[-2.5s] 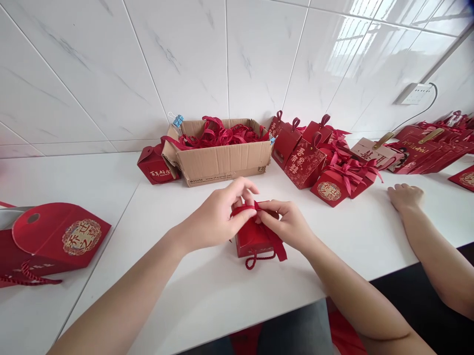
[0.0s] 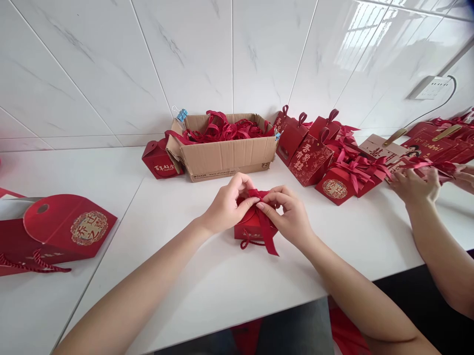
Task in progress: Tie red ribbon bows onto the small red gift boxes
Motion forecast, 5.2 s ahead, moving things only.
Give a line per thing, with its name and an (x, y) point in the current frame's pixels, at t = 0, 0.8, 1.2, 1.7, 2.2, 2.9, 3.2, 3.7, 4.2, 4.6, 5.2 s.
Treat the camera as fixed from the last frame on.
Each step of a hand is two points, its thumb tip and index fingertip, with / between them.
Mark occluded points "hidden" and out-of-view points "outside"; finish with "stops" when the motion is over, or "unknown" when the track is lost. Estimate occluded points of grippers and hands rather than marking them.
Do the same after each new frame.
small red hexagonal gift box: (253, 223) (252, 222) (251, 223) (251, 220) (255, 220) (257, 220) (258, 221) (251, 213) stops
red satin ribbon: (258, 204) (262, 201) (263, 201) (261, 202) (262, 200) (261, 200) (260, 200) (254, 202) (248, 204) stops
left hand: (258, 198)/(251, 192) (257, 196)/(249, 180) (259, 205)/(257, 207) (259, 200)/(254, 206) (255, 200)/(256, 198) (248, 205)/(247, 206) (258, 206)/(250, 206) (247, 201)/(247, 202) (242, 200)/(244, 202) stops
right hand: (258, 204)/(261, 207) (264, 197)/(259, 210) (265, 196)/(260, 207) (264, 197)/(261, 205) (264, 199)/(263, 206) (264, 199)/(263, 206) (266, 199)/(263, 204) (271, 200)/(268, 197) (264, 217)/(267, 210) (274, 209)/(270, 209) (271, 200)/(251, 200)

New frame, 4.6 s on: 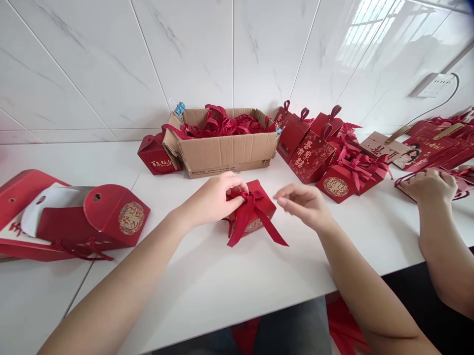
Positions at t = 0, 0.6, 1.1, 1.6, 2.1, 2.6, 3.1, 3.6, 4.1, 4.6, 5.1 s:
red satin ribbon: (250, 200) (247, 199) (245, 198) (240, 197) (242, 199) (251, 200) (250, 200) (246, 197) (241, 194) (239, 195) (238, 197)
left hand: (243, 197)/(245, 199) (241, 195)/(242, 199) (239, 192)/(241, 196) (231, 189)/(236, 192) (233, 194)/(244, 188) (252, 197)/(251, 199) (249, 200)/(248, 201) (245, 192)/(242, 190) (239, 190)/(239, 190) (237, 188)/(237, 190) (236, 186)/(237, 188)
right hand: (276, 206)/(272, 206) (272, 197)/(251, 197) (274, 197)/(249, 192) (273, 201)/(246, 199) (276, 200)/(249, 198) (274, 195)/(261, 188) (279, 193)/(269, 196) (284, 187)/(274, 182) (242, 190)/(247, 193) (242, 197)/(248, 203) (245, 198)/(253, 204)

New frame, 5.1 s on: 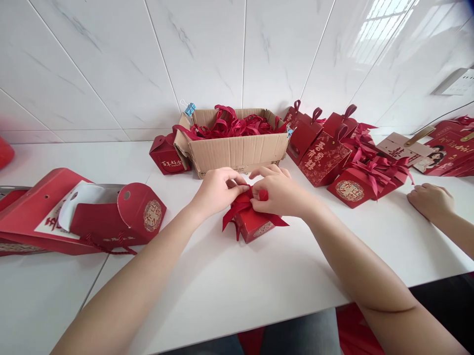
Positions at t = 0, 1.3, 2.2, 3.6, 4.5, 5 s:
red satin ribbon: (248, 199) (256, 196) (257, 195) (261, 198) (254, 202) (251, 202)
left hand: (246, 188)/(247, 189) (247, 186)/(242, 190) (246, 184)/(241, 189) (257, 196)/(254, 200) (245, 201)/(236, 206) (241, 206)/(230, 213)
right hand: (255, 201)/(263, 207) (284, 199)/(287, 208) (288, 198)/(291, 208) (276, 222)/(293, 235) (256, 195)/(260, 198) (261, 198)/(257, 200)

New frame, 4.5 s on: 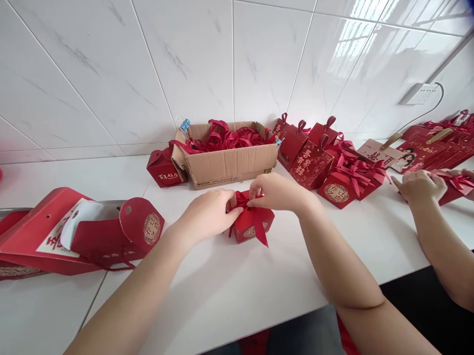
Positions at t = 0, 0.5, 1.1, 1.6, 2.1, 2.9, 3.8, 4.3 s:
left hand: (241, 208)/(233, 213) (238, 213)/(228, 220) (235, 189)/(230, 199) (245, 195)/(239, 199) (238, 192)/(234, 197) (246, 201)/(242, 202) (240, 209)/(236, 215) (244, 211)/(238, 216)
right hand: (252, 202)/(256, 205) (257, 204)/(252, 206) (272, 192)/(268, 185) (263, 197)/(267, 203) (269, 209)/(279, 214) (262, 205)/(264, 208) (263, 210)/(265, 214) (261, 209)/(265, 213)

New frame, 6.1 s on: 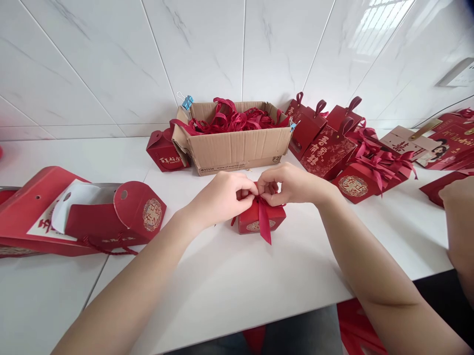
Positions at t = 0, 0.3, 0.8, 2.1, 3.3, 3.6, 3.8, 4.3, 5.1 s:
red satin ribbon: (260, 200) (261, 200) (263, 200) (255, 197) (254, 196) (259, 195) (264, 195) (270, 200) (262, 195)
left hand: (250, 196)/(259, 202) (247, 196)/(255, 204) (259, 196)/(252, 207) (253, 193)/(253, 187) (248, 182)/(245, 189) (249, 183)/(248, 183) (257, 187)/(264, 178) (263, 197)/(263, 202) (256, 176)/(253, 177)
right hand: (270, 196)/(266, 199) (271, 195)/(267, 197) (270, 195)/(269, 198) (281, 203)/(260, 197) (282, 207)/(260, 196) (286, 205)/(270, 190) (286, 204)/(275, 192) (290, 204)/(287, 203) (287, 201)/(277, 192)

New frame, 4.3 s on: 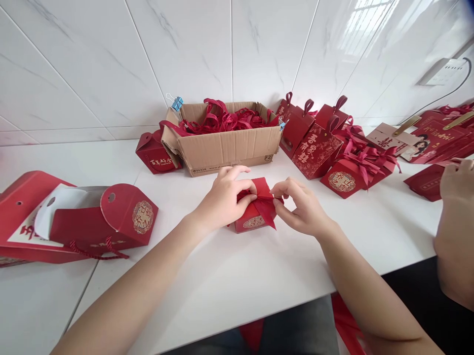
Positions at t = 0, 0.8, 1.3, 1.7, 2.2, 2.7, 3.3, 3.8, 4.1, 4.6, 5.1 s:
red satin ribbon: (260, 198) (252, 193) (254, 192) (252, 191) (253, 192) (254, 192) (251, 192) (249, 192) (249, 191) (246, 193) (250, 192)
left hand: (253, 195)/(254, 200) (245, 175)/(243, 176) (247, 193)/(249, 196) (242, 191)/(250, 197) (236, 193)/(245, 206) (237, 195)/(247, 206) (241, 197)/(249, 206) (246, 177)/(239, 180) (250, 178)/(246, 180) stops
right hand: (280, 201)/(276, 199) (276, 198)/(266, 190) (256, 175)/(252, 187) (247, 178)/(249, 185) (249, 178)/(253, 185) (250, 176)/(254, 184) (248, 180)/(250, 184) (272, 199)/(257, 193) (270, 201)/(251, 190) (271, 208)/(250, 196) (275, 206)/(255, 189)

